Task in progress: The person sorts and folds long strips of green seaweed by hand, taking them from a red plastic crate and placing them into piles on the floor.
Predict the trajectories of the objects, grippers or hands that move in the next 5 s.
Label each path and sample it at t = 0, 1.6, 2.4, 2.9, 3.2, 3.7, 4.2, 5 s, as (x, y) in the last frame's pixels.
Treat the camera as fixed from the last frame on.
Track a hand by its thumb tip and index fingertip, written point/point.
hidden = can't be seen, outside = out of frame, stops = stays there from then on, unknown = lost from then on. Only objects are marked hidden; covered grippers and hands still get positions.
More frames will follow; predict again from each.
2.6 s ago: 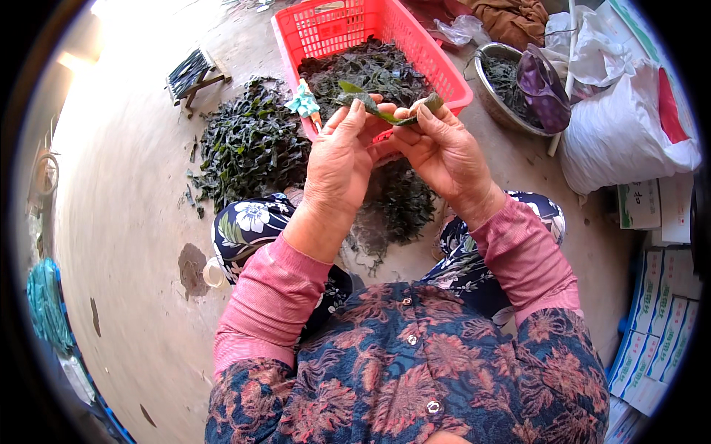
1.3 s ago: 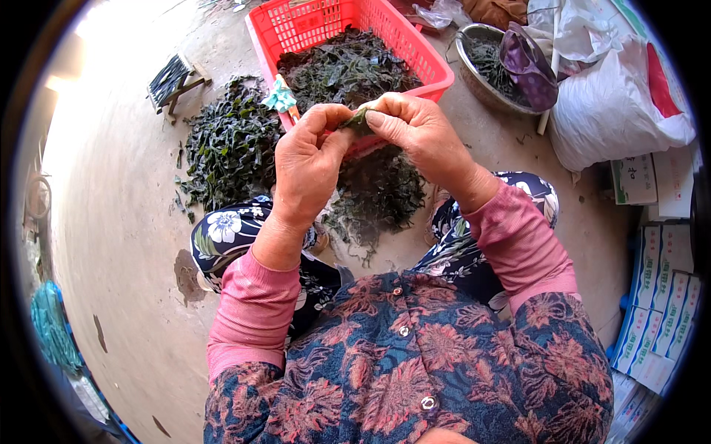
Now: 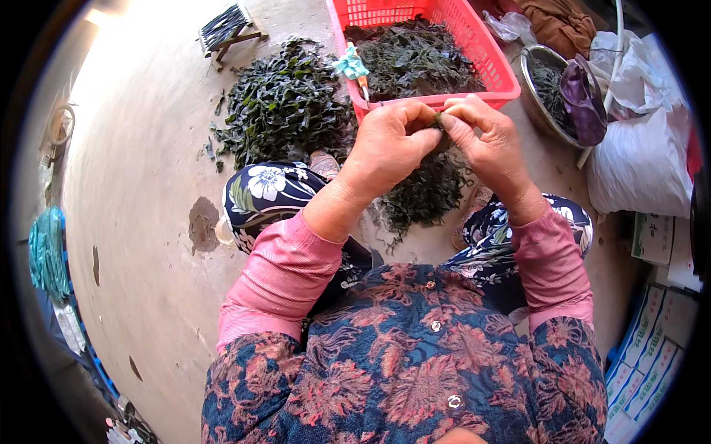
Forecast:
short green seaweed strip: (440, 124) (414, 147) hidden hidden hidden hidden hidden hidden
long green seaweed strip: hidden hidden hidden hidden (421, 33) (456, 4) outside outside
left hand: (438, 132)/(440, 123) (396, 142)/(404, 134) (338, 94)/(337, 91) (359, 149)/(370, 104) (369, 164)/(378, 119) (419, 62)/(420, 36) outside/(420, 2) (400, 43)/(401, 34)
right hand: (449, 118)/(440, 113) (435, 156)/(443, 144) (460, 40)/(461, 39) (416, 54)/(407, 53) (420, 29)/(415, 30) outside/(470, 11) outside unknown

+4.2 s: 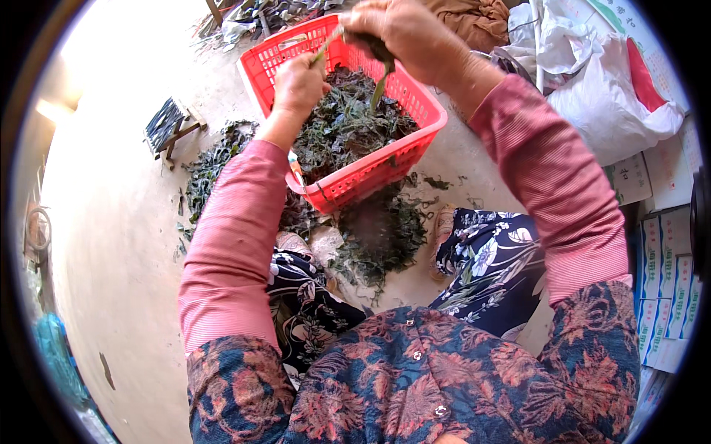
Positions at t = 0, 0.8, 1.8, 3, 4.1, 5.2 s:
long green seaweed strip: (358, 42) (341, 47) (451, 90) (374, 131) (373, 157) (351, 195)
left hand: (322, 59)/(322, 69) (322, 107)/(320, 97) (352, 51)/(354, 85) (332, 110)/(374, 134) (358, 155)/(367, 156) (347, 201)/(355, 190)
right hand: (339, 18)/(345, 40) outside (454, 10)/(433, 21) (391, 155)/(363, 127) (393, 140)/(377, 129) (358, 198)/(371, 195)

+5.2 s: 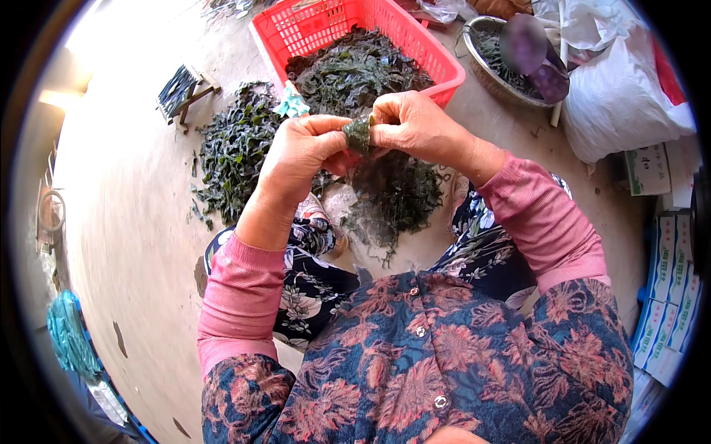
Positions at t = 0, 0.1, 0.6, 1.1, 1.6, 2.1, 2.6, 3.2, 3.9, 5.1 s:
long green seaweed strip: (358, 133) (352, 132) (320, 130) (377, 120) (342, 150) (326, 102) (354, 109) (355, 115) (353, 117) (353, 154)
left hand: (352, 136)/(361, 129) (339, 136)/(351, 123) (263, 134)/(267, 126) (250, 157)/(252, 154) (326, 91)/(355, 103) (297, 61)/(315, 56) (338, 100)/(347, 104) (337, 117)/(326, 99) (339, 125)/(343, 99) (251, 161)/(249, 159)
right hand: (364, 137)/(379, 136) (361, 137)/(374, 137) (355, 128)/(359, 125) (375, 160)/(374, 160) (362, 158)/(340, 153) (351, 131)/(344, 130) (372, 100)/(369, 88) (360, 114)/(349, 124) (355, 115)/(351, 133) (361, 149)/(361, 149)

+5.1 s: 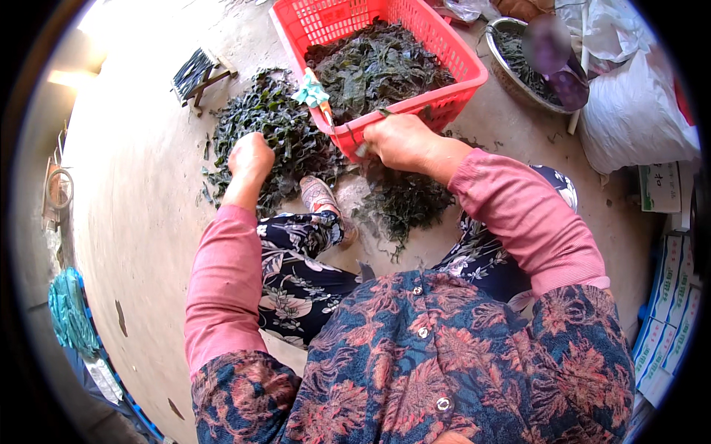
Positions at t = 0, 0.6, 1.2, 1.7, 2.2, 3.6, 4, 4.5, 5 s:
long green seaweed strip: (367, 147) (324, 117) (355, 93) (381, 108) (358, 111) (373, 89) (354, 89) (373, 92) (353, 77)
left hand: (263, 148)/(261, 145) (326, 77)/(348, 79) (284, 62)/(305, 63) (379, 143)/(387, 126) (344, 100)/(347, 120) (318, 97)/(336, 128) (304, 64)/(335, 61) (360, 64)/(368, 62) (317, 48)/(334, 52)
right hand: (375, 142)/(376, 142) (378, 142)/(364, 124) (410, 97)/(401, 100) (387, 103)/(377, 110) (364, 116)/(368, 126) (379, 69)/(368, 63) (387, 132)/(375, 114) (384, 85)/(386, 84) (410, 68)/(418, 84)

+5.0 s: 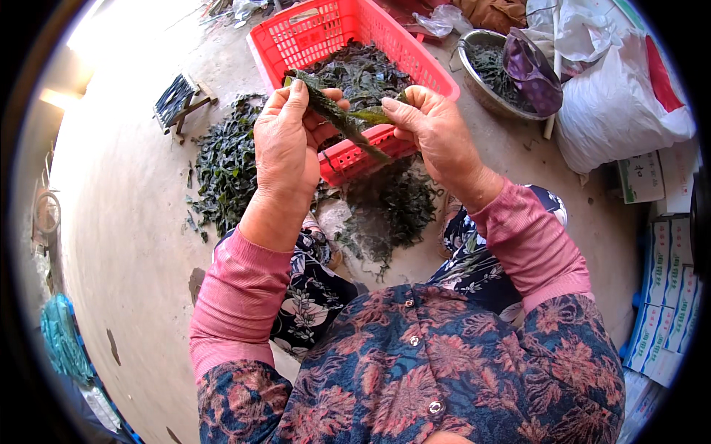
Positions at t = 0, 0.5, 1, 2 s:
long green seaweed strip: (333, 111) (316, 134) (341, 137) (349, 131)
left hand: (298, 83)/(314, 86) (263, 88)/(277, 92) (318, 107)/(324, 107) (328, 124)/(324, 110)
right hand: (386, 99)/(394, 114) (402, 150)/(412, 145) (360, 164)/(368, 172) (344, 167)/(364, 142)

